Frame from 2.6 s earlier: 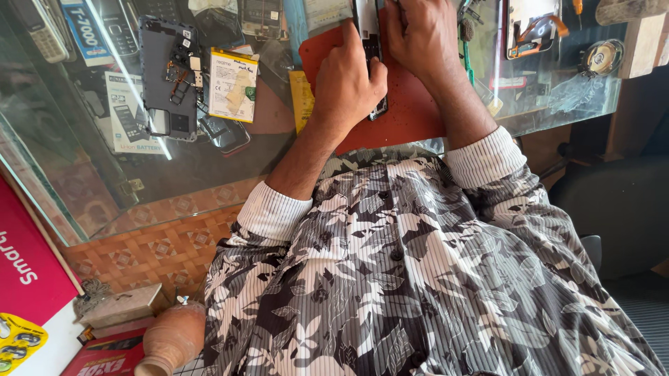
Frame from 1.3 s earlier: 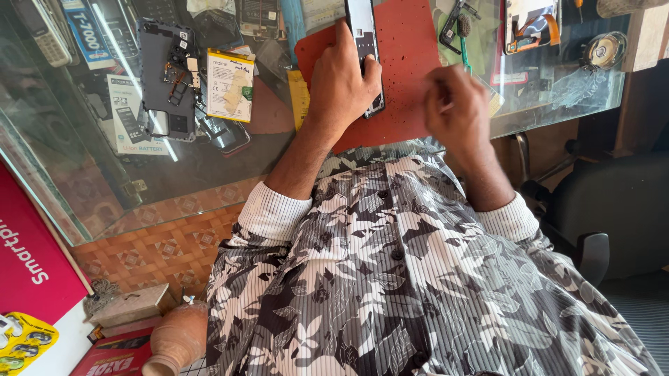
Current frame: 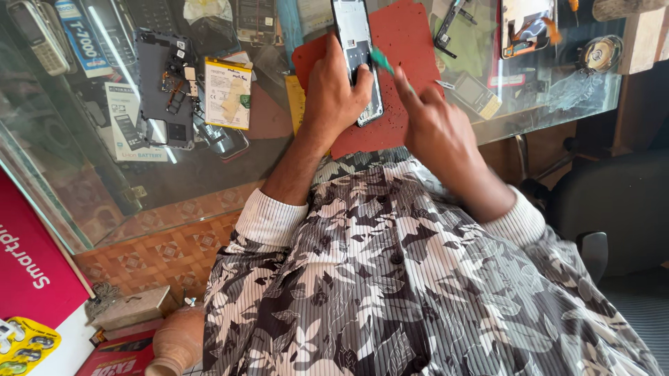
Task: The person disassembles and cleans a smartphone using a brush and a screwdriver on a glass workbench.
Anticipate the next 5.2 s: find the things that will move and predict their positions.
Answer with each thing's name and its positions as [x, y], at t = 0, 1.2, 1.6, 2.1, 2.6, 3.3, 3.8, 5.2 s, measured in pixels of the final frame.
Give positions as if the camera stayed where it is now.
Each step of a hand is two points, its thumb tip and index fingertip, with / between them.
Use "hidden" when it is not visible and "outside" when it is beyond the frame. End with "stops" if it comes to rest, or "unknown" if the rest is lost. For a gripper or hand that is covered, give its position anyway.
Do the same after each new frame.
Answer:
green toothbrush: [399, 79] [435, 99] [425, 109] [404, 139] [399, 88] [422, 107] [411, 119] hidden
right hand: [419, 114]/[401, 68] [450, 145]/[438, 101] [441, 151]/[429, 110] [429, 174]/[404, 137] [421, 129]/[405, 88] [438, 151]/[424, 109] [434, 156]/[414, 122] [473, 124]/[461, 98]

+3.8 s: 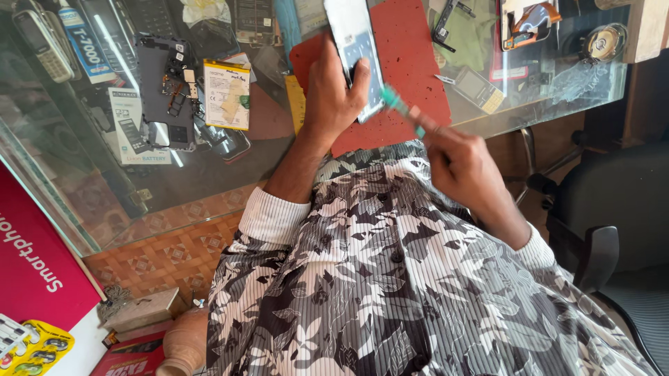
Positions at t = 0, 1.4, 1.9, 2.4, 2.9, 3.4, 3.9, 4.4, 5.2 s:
disassembled smartphone frame: [354, 56] [361, 65] [364, 64] [367, 65] [366, 63] [364, 65] [364, 90] [327, 52] [357, 76]
green toothbrush: [408, 115] hidden [494, 55] stops
grimy needle-tip squeeze bottle: outside outside outside outside outside outside outside outside [640, 10]
small thin metal blade: [444, 78] [444, 78] [442, 72] hidden hidden hidden [392, 44] [378, 44] [456, 68]
left hand: [364, 60]/[351, 36] [368, 69]/[359, 44] [368, 71]/[359, 42] [373, 73]/[359, 50] [370, 73]/[357, 45] [370, 74]/[356, 46] [368, 94]/[364, 69] [282, 114]/[298, 19] [382, 108]/[351, 25]
right hand: [431, 151]/[410, 117] [470, 117]/[457, 92] [450, 78]/[454, 76] [399, 28]/[396, 24] [391, 31]/[393, 30] [385, 9]/[384, 10] [400, 26]/[402, 23] [393, 46]/[394, 45] [609, 30]/outside

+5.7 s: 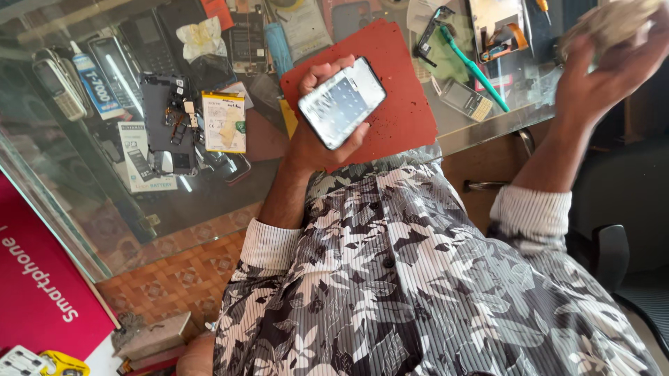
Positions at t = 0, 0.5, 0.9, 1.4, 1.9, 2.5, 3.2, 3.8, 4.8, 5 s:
disassembled smartphone frame: [342, 102] [328, 104] [329, 105] [328, 104] [318, 109] [313, 108] [315, 112] [326, 108] [324, 113] [324, 113]
grimy needle-tip squeeze bottle: [612, 26] [439, 126] [436, 128] [435, 128] [438, 128] [432, 140] [437, 118] hidden [591, 2] [591, 2]
left hand: [362, 126]/[330, 68] [340, 126]/[323, 82] [342, 126]/[324, 83] [341, 125]/[321, 79] [330, 114]/[307, 77] [320, 114]/[300, 76] [314, 120]/[307, 77] [353, 129]/[314, 79] [363, 147]/[311, 86] [364, 147]/[309, 85]
right hand: [575, 39]/[641, 17] [435, 138]/[438, 106] [431, 141]/[433, 108] [432, 140]/[433, 107] [434, 140]/[437, 108] [427, 152]/[428, 119] [434, 128]/[440, 96] [604, 7]/outside [438, 89]/[448, 87] [437, 88]/[448, 86]

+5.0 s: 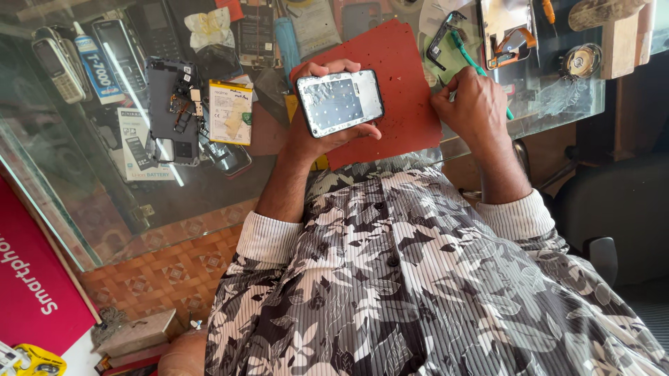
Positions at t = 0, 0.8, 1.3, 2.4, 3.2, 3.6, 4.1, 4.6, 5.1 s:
small thin metal blade: [442, 82] [397, 71] [401, 83] hidden hidden hidden [539, 61] [537, 97] [525, 122]
right hand: [448, 89]/[459, 87] [403, 74]/[409, 70] [408, 86]/[415, 82] [566, 16]/[567, 14] [557, 17]/[564, 15] [548, 48]/[550, 20] [533, 101]/[547, 68] [531, 141]/[546, 100] [531, 139]/[532, 131]

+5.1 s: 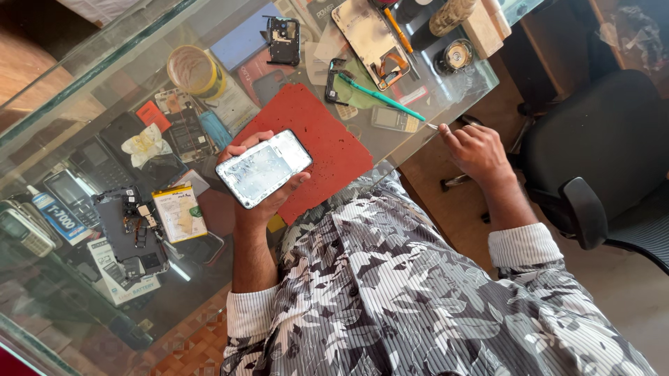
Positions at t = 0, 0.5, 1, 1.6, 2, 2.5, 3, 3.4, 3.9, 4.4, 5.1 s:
small thin metal blade: [433, 126] [348, 133] [309, 135] [286, 135] [289, 135] [290, 135] [292, 135] hidden hidden hidden hidden
left hand: [305, 178]/[249, 147] [306, 177]/[247, 146] [307, 192]/[254, 152] [303, 191]/[245, 151] [306, 188]/[249, 148] [306, 189]/[251, 154] [307, 189]/[253, 151] [306, 187]/[252, 151] [308, 186]/[266, 147] [302, 182]/[248, 141] [295, 178]/[237, 140]
right hand: [448, 136]/[445, 129] [356, 139]/[363, 138] [318, 134]/[317, 131] [293, 135]/[296, 133] [294, 135]/[299, 133] [299, 136]/[301, 135] [304, 139]/[301, 136] [299, 137]/[300, 134] [298, 137]/[300, 135] [293, 134]/[293, 131] [289, 133]/[291, 128]

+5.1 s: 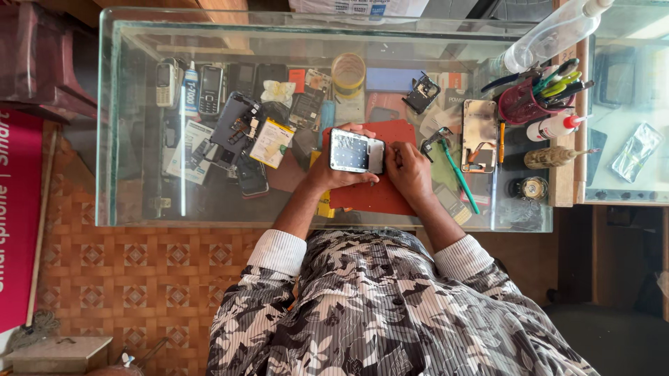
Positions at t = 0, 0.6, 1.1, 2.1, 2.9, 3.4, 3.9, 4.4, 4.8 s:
left hand: [375, 183]/[357, 130] [380, 183]/[366, 126] [382, 184]/[376, 147] [385, 181]/[377, 138] [382, 185]/[363, 119] [382, 186]/[366, 124] [381, 187]/[363, 122] stops
right hand: [389, 152]/[393, 149] [391, 148]/[395, 146] [390, 147]/[394, 144] [392, 145]/[395, 141] [391, 146]/[393, 144] [389, 148]/[391, 147] [389, 151]/[390, 148] [390, 162]/[390, 158] [392, 171]/[392, 168]

